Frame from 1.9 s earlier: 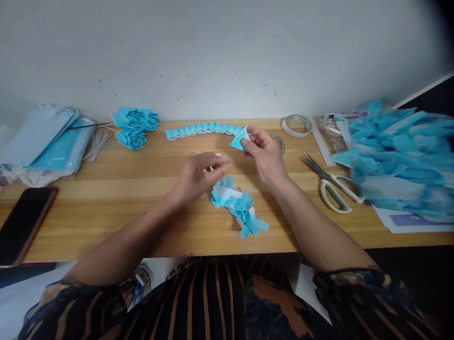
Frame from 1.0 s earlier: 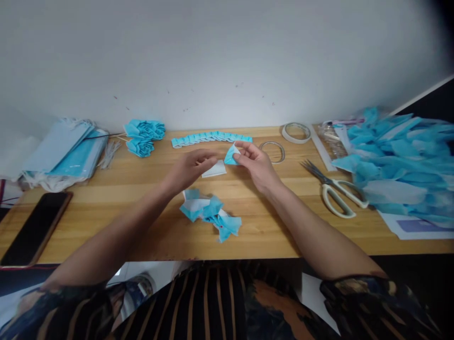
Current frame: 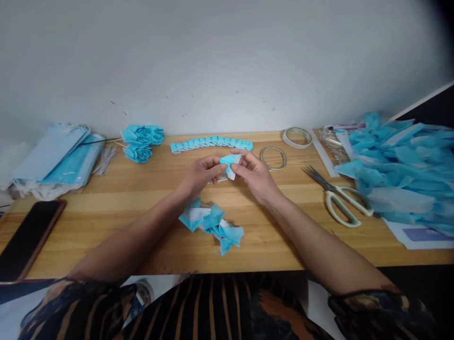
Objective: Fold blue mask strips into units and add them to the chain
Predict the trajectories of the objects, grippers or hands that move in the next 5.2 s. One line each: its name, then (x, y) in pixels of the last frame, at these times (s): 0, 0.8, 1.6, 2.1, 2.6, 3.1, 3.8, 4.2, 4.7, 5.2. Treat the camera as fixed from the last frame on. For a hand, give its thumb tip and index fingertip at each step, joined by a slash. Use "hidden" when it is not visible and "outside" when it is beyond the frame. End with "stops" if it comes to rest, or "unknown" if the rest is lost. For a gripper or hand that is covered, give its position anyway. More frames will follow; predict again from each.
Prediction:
folded blue and white mask piece: (230, 165) (226, 167) (224, 170) (222, 170) (223, 172) (221, 171) (225, 172) (226, 170) (231, 170) (240, 191)
left hand: (229, 166)/(224, 169) (225, 164)/(219, 169) (228, 163)/(221, 171) (223, 161)/(216, 168) (224, 163)/(218, 171) (224, 165)/(218, 173) (224, 165)/(219, 171) (223, 158)/(221, 173) (227, 168)/(223, 174) (219, 159)/(222, 158)
right hand: (230, 165)/(229, 152) (233, 160)/(230, 152) (234, 167)/(227, 167) (237, 166)/(226, 162) (235, 170)/(228, 171) (232, 170)/(234, 171) (237, 160)/(230, 154) (233, 167)/(233, 155) (236, 166)/(236, 158) (247, 177)/(242, 181)

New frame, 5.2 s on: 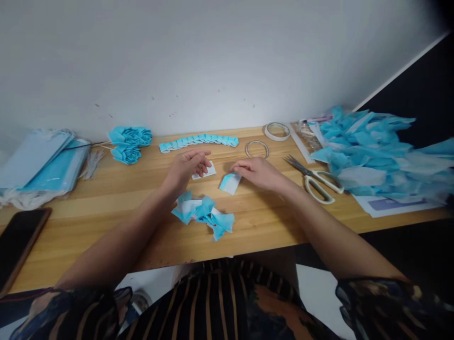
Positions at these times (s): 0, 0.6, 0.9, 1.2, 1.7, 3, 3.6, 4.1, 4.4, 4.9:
white-handled scissors: (311, 177) (315, 178) (314, 177) (330, 166) (396, 154) (328, 203) (284, 198) (280, 198) stops
thin, nearly empty tape roll: (257, 149) (257, 149) (259, 151) (259, 138) (218, 140) (225, 171) (214, 148) (193, 160) (193, 160) (189, 160)
large heap of blue mask strips: (376, 156) (376, 156) (376, 156) (376, 156) (376, 156) (376, 156) (376, 156) (386, 155) (398, 156) (307, 139)
white sheet with purple print: (380, 204) (380, 204) (380, 204) (380, 204) (380, 204) (380, 204) (380, 204) (381, 205) (385, 204) (393, 208)
left hand: (207, 153)/(210, 153) (240, 158)/(245, 162) (253, 159)/(256, 162) (250, 146)/(253, 147) (213, 151)/(209, 150) (215, 174)/(222, 176) (207, 163)/(208, 165) (188, 175)/(188, 171) (190, 175)/(189, 172) (188, 171)/(186, 171)
right hand: (235, 169)/(231, 173) (315, 185)/(311, 181) (315, 183)/(312, 176) (327, 177)/(329, 155) (397, 137)/(377, 144) (327, 197)/(300, 196) (297, 185)/(293, 183) (349, 174)/(341, 175) (359, 170)/(356, 175) unknown

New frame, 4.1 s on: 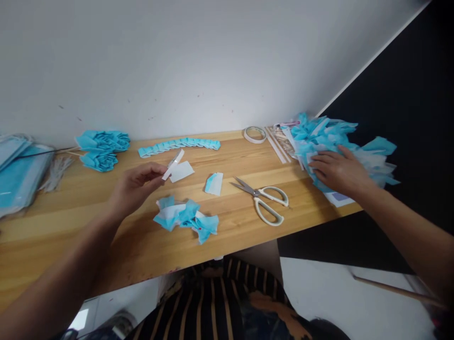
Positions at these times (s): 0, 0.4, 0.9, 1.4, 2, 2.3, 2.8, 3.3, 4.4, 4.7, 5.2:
white-handled scissors: (260, 196) (260, 196) (260, 196) (236, 193) (193, 187) (190, 185) (193, 185) (194, 186) stops
thin, nearly empty tape roll: (174, 164) (174, 165) (169, 164) (168, 159) (163, 158) (166, 159) (168, 160) (168, 160) (167, 160) (168, 160) (171, 161)
large heap of blue mask strips: (339, 154) (347, 155) (273, 141) stops
white sheet with purple print: (340, 196) (343, 195) (356, 199) stops
left hand: (170, 180)/(169, 176) (172, 179)/(171, 177) (169, 175)/(167, 175) (161, 169)/(168, 173) (160, 171)/(167, 171) (165, 175)/(168, 173) (167, 176)/(169, 173) (167, 177)/(169, 174) (161, 168)/(166, 176) (159, 169)/(167, 177) (163, 173)/(171, 178)
right hand: (315, 171)/(309, 172) (323, 167)/(320, 172) unknown

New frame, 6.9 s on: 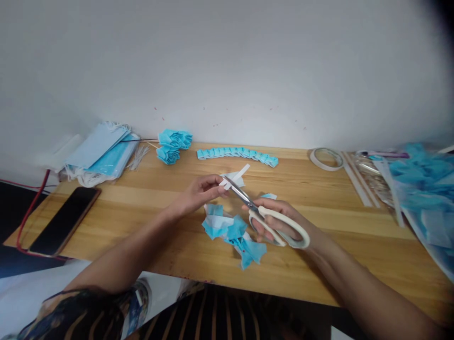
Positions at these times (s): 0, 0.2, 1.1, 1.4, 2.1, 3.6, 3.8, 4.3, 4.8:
folded blue and white mask piece: (267, 196) (267, 196) (267, 196) (267, 196) (264, 206) (250, 177) (249, 178) (252, 180) (255, 180)
white-handled scissors: (260, 212) (265, 209) (326, 219) (419, 237) (340, 242) (352, 243) stops
thin, nearly empty tape roll: (238, 176) (239, 175) (243, 173) (289, 176) (302, 192) stops
left hand: (229, 188)/(228, 191) (230, 193)/(229, 192) (236, 181)/(233, 182) (272, 182)/(275, 185) (264, 199)/(261, 196) (252, 181)/(246, 182) (251, 181)/(245, 181) (258, 189)/(250, 186) (261, 189)/(251, 186)
right hand: (263, 219)/(242, 211) (269, 215)/(243, 209) (326, 225)/(297, 209) (448, 233)/(371, 231) (354, 228)/(353, 241) (270, 184)/(266, 161) (267, 190)/(257, 178) (258, 192)/(256, 194) (259, 188)/(262, 189)

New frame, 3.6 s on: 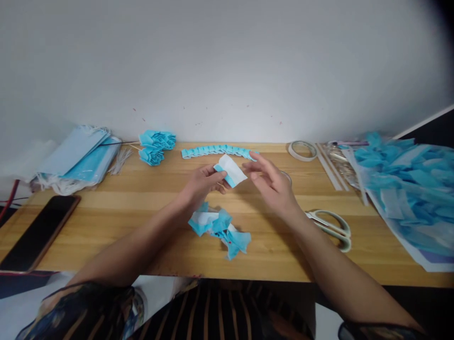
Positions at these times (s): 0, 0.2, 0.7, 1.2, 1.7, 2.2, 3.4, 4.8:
folded blue and white mask piece: (230, 171) (229, 171) (233, 173) (235, 173) (236, 176) (235, 178) (236, 187) (238, 184)
left hand: (232, 174)/(227, 176) (231, 174)/(227, 176) (237, 181)/(231, 179) (240, 181)/(233, 179) (236, 180)/(232, 177) (237, 181)/(232, 177) (239, 186)/(230, 192) (239, 183)/(232, 186)
right hand: (249, 175)/(244, 154) (247, 182)/(237, 171) (239, 185)/(237, 187) (240, 181)/(243, 182) (235, 184)/(242, 173) (237, 183)/(240, 161) (245, 182)/(240, 183) (235, 185)/(240, 187)

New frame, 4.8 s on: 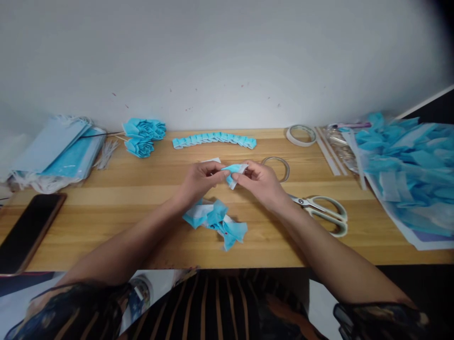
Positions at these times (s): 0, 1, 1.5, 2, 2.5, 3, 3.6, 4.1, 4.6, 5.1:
folded blue and white mask piece: (233, 174) (228, 163) (230, 164) (227, 168) (231, 179) (230, 179) (230, 176) stops
left hand: (234, 172)/(228, 176) (229, 166)/(223, 173) (233, 170)/(226, 176) (231, 173)/(225, 179) (234, 182)/(223, 188) (234, 181)/(226, 185) (234, 173)/(226, 182) (233, 175)/(225, 182) (234, 171)/(227, 180) (232, 176)/(226, 181)
right hand: (230, 175)/(236, 177) (234, 171)/(236, 172) (234, 169)/(234, 157) (231, 173)/(229, 159) (233, 175)/(231, 170) (240, 173)/(228, 175) (240, 172)/(225, 175) (235, 172)/(236, 175) stops

